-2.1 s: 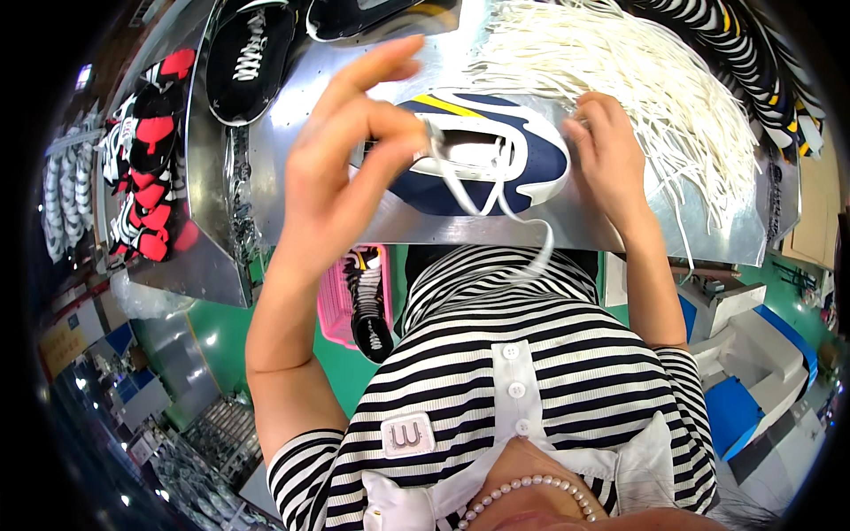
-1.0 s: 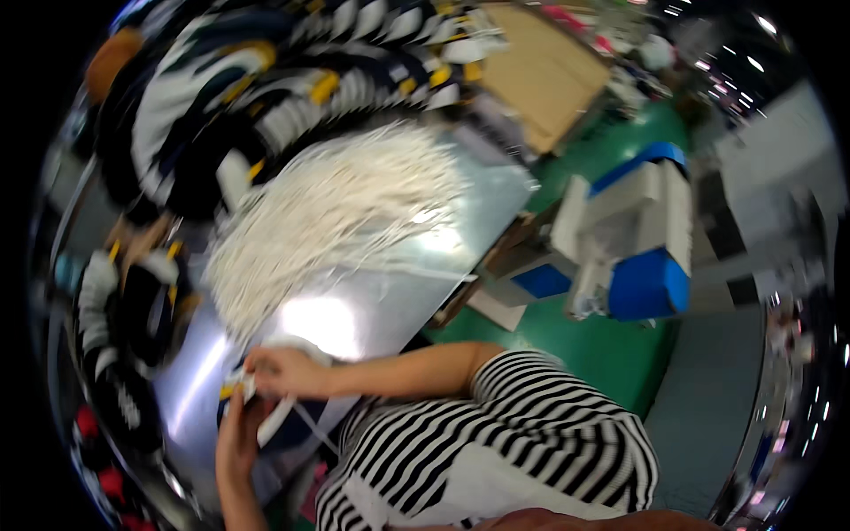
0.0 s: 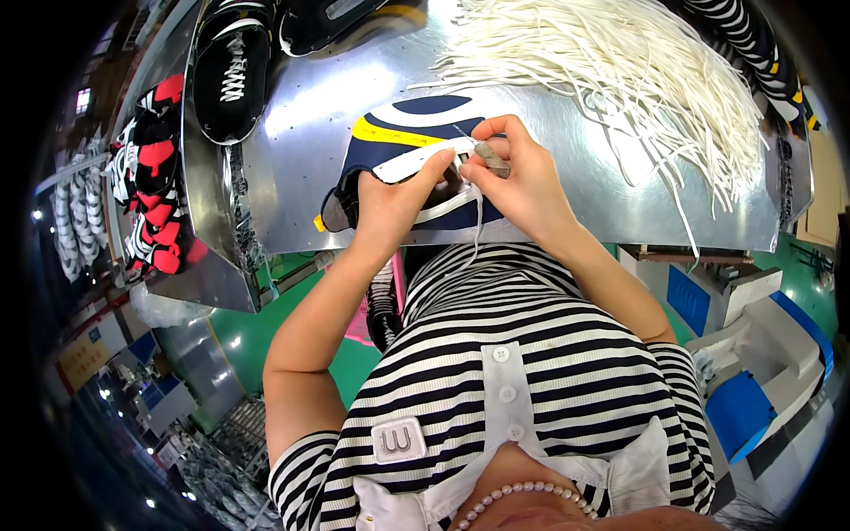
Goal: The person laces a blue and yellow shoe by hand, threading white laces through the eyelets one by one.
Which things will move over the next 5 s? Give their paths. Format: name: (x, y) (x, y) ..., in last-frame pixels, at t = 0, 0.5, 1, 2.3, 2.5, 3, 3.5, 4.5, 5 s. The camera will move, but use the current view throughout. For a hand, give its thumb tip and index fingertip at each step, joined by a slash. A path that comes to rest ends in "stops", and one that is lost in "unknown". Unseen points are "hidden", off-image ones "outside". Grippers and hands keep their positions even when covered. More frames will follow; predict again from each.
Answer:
navy, white and yellow shoe upper: (425, 159) (429, 163) (420, 174) (441, 165) (436, 166) (439, 162) (429, 163) (434, 179) (428, 191)
white shoelace: (470, 179) (473, 180) (465, 193) (457, 161) (466, 167) (465, 161) (446, 161) (468, 211) (463, 193)
small lacing hook tool: (489, 157) (490, 158) hidden hidden (483, 81) (474, 187) (470, 187) (460, 187) (474, 154)
left hand: (448, 157)/(443, 157) (450, 163)/(442, 151) (440, 176)/(447, 171) (375, 220)/(364, 203) (444, 201)/(435, 198) (444, 185)/(426, 173) (439, 189)/(424, 177) (451, 220)/(442, 218) (455, 212)/(398, 149)
right hand: (469, 166)/(481, 139) (491, 163)/(494, 160) (467, 162)/(471, 149) (469, 90)/(472, 89) (491, 88)/(478, 75) (477, 190)/(484, 180) (453, 185)/(463, 171) (460, 196)/(454, 185) (444, 163)/(442, 153)

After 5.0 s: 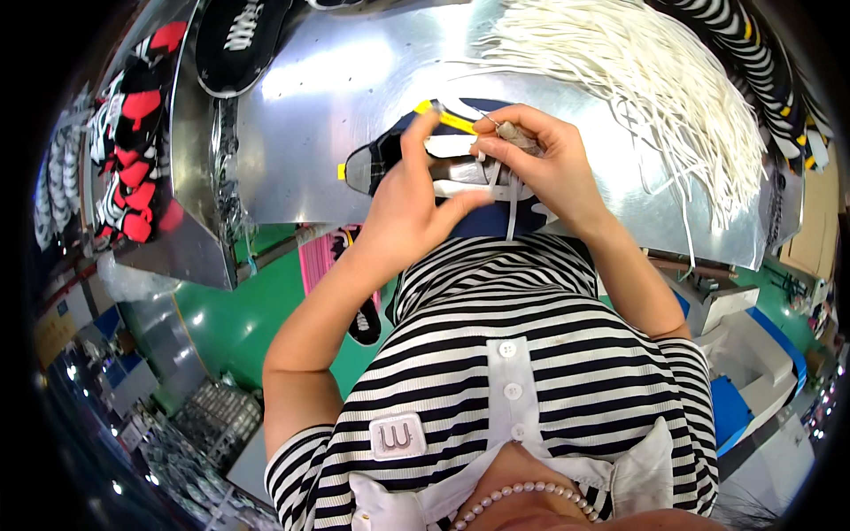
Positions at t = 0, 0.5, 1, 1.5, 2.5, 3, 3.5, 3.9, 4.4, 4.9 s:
navy, white and yellow shoe upper: (458, 166) (457, 165) (462, 142) (465, 150) (460, 132) (451, 130) (466, 132) (465, 137) (437, 145) (469, 151)
white shoelace: (497, 173) (499, 168) (463, 145) (496, 151) (503, 122) (501, 122) (506, 129) (496, 148) (471, 166) (520, 159)
small lacing hook tool: (514, 135) (506, 128) (530, 127) (550, 126) (541, 125) (540, 144) (519, 171) hidden hidden hidden
left hand: (484, 192)/(431, 117) (468, 155)/(443, 125) (470, 162)/(463, 122) (451, 141)/(442, 107) (472, 148)/(470, 125) (490, 155)/(466, 138) (496, 174)/(481, 161) (479, 179)/(474, 169) (457, 182)/(462, 175) (477, 192)/(476, 178)
right hand: (482, 139)/(479, 128) (499, 147)/(502, 114) (469, 146)/(478, 127) (534, 128)/(545, 123) (508, 129)/(511, 117) (516, 134)/(529, 117) (518, 173)/(530, 166) (516, 185)/(531, 168) (487, 163)/(479, 146) (656, 32)/(641, 3)

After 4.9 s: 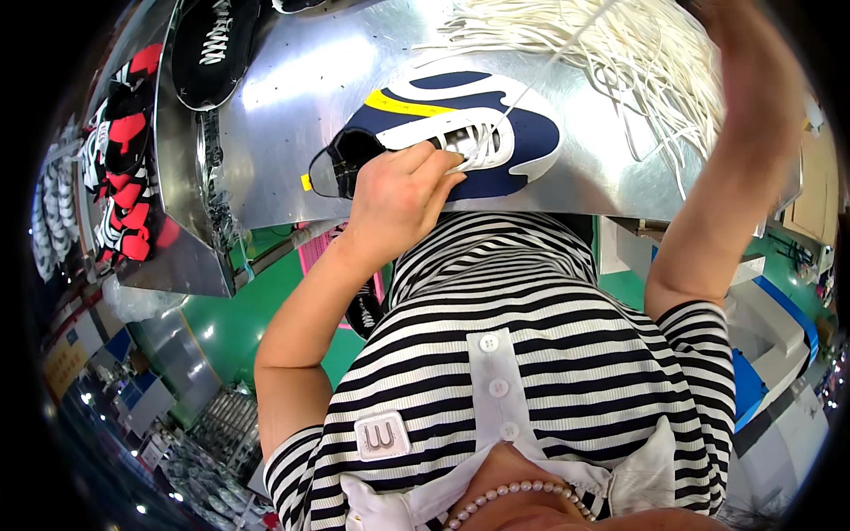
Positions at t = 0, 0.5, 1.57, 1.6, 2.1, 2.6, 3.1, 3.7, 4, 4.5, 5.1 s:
navy, white and yellow shoe upper: (445, 135) (416, 138) (390, 142) (391, 143) (405, 128) (417, 145) (413, 140) (438, 122) (439, 132) (428, 137) (429, 132)
white shoelace: (489, 135) (445, 123) (432, 131) (432, 132) (442, 136) (451, 140) (429, 140) (455, 127) (464, 133) (443, 126) (452, 125)
small lacing hook tool: hidden (496, 61) (464, 97) (470, 100) (475, 98) (481, 95) (471, 142) (480, 188) (507, 159) (488, 129) (476, 160)
left hand: (457, 177)/(454, 162) (435, 143)/(391, 102) (432, 126)/(403, 104) (432, 126)/(404, 104) (435, 131)/(419, 98) (435, 137)/(397, 93) (434, 151)/(410, 104) (423, 113)/(406, 92) (436, 178)/(422, 148) (452, 166)/(435, 147) (454, 170)/(442, 148)
right hand: outside (455, 101)/(445, 84) (447, 109)/(450, 90) (453, 112)/(456, 95) (444, 124)/(445, 108) (461, 104)/(463, 88) (461, 142)/(442, 122) (464, 194)/(448, 181) (485, 167)/(489, 161) (454, 136)/(465, 123) (475, 165)/(487, 161)

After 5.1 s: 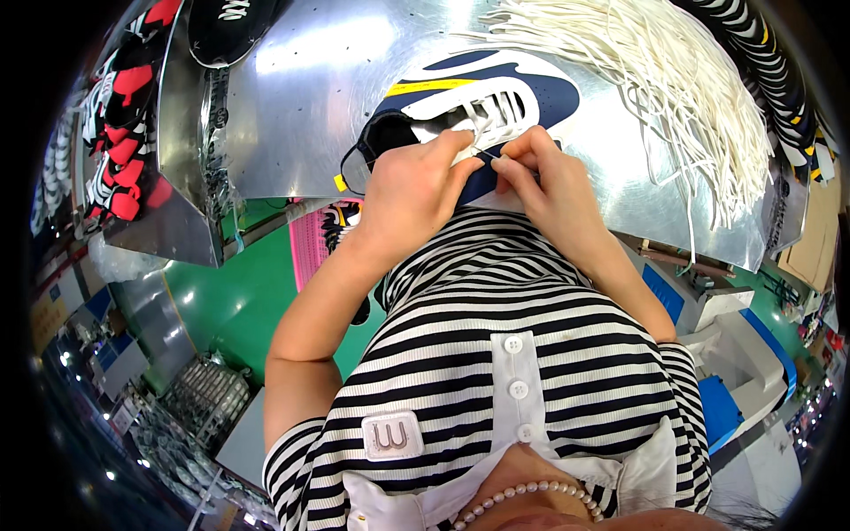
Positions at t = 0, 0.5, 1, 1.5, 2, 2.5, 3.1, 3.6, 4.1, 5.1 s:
navy, white and yellow shoe upper: (467, 122) (474, 125) (474, 136) (466, 115) (224, 12) stops
white shoelace: (491, 119) (495, 125) (504, 132) (502, 123) (339, 38) (227, 15) stops
navy, white and yellow shoe upper: hidden hidden hidden outside outside outside (409, 89) (378, 124) (423, 90) (430, 106)
white shoelace: hidden hidden hidden hidden hidden (550, 97) (533, 151) (446, 92) (494, 136) (503, 150)
small lacing hook tool: (499, 158) (512, 165) (545, 83) (557, 117) hidden hidden (553, 128) (474, 94) (520, 91) hidden
left hand: (476, 165)/(467, 140) (462, 164)/(459, 139) (469, 188)/(458, 163) (396, 149)/(377, 124) (271, 5)/(234, 9) outside (335, 122)/(365, 115) (402, 91)/(398, 116) (435, 78)/(458, 82) (464, 109)/(470, 106)
right hand: (497, 163)/(510, 161) (521, 163)/(533, 157) (537, 87)/(541, 78) (549, 123)/(535, 115) (533, 83)/(535, 68) (457, 154)/(456, 141) (530, 131)/(521, 130) (455, 95)/(457, 82) (483, 93)/(498, 68) (510, 107)/(515, 101)

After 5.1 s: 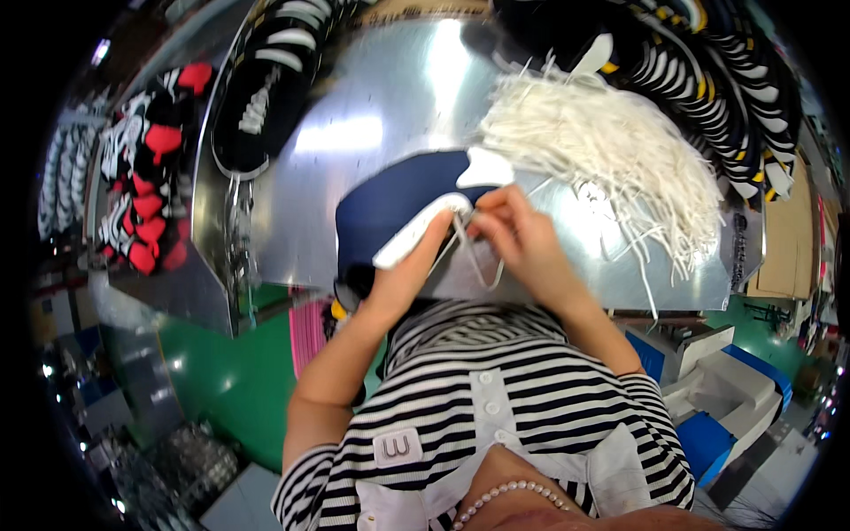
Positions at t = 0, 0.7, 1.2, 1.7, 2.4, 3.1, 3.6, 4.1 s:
navy, white and yellow shoe upper: (418, 223) (425, 226) (399, 196) (342, 132) (436, 218) (438, 213) (430, 224) (424, 212)
white shoelace: (475, 252) (463, 238) (448, 214) (450, 222) (468, 199) (457, 184) (447, 183) (483, 269)
small lacing hook tool: hidden hidden hidden hidden (493, 178) (479, 236) (505, 212) (533, 187)
left hand: (444, 221)/(449, 217) (423, 203)/(431, 209) (432, 235)/(428, 215) (350, 168)/(340, 146) (464, 227)/(445, 225) (456, 211)/(436, 216) (443, 236)/(449, 218) (437, 238)/(443, 220)
right hand: (478, 218)/(482, 212) (495, 209)/(513, 168) (461, 213)/(465, 209) (530, 331)/(532, 327) (469, 183)/(469, 169) (478, 239)/(484, 235) (454, 226)/(465, 212) (501, 199)/(519, 175)

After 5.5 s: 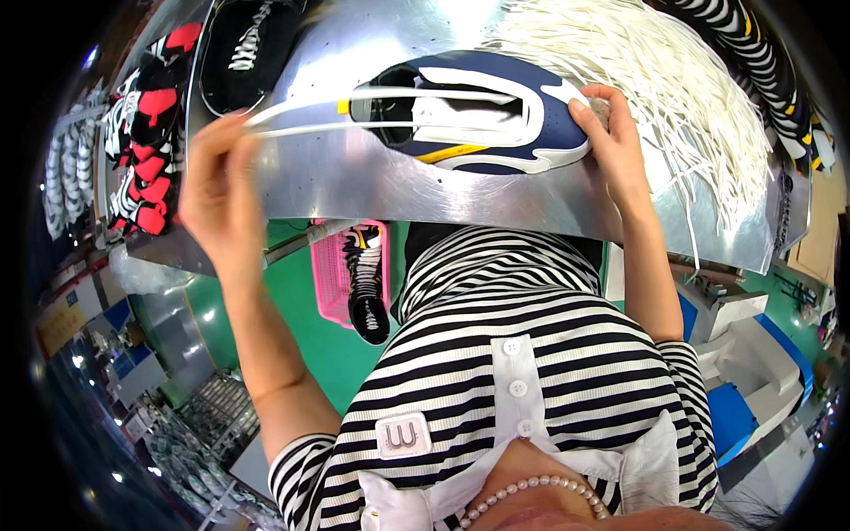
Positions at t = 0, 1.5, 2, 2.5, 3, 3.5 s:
navy, white and yellow shoe upper: (478, 113) (450, 136) (456, 137) (453, 146) (452, 145) (458, 140)
white shoelace: (385, 109) (505, 169) (514, 171) (509, 178) (517, 168) (499, 159)
small lacing hook tool: hidden (534, 137) (528, 134) (525, 110) (522, 87) (519, 66)
left hand: (253, 160)/(254, 156) (484, 132)/(480, 134) (483, 139)/(488, 141) (469, 139)/(475, 164) (474, 155)/(466, 165) (458, 193)/(457, 184)
right hand: (567, 105)/(579, 99) (519, 140)/(527, 126) (521, 142)/(528, 137) (533, 121)/(540, 118) (498, 91)/(504, 81) (514, 76)/(512, 63)

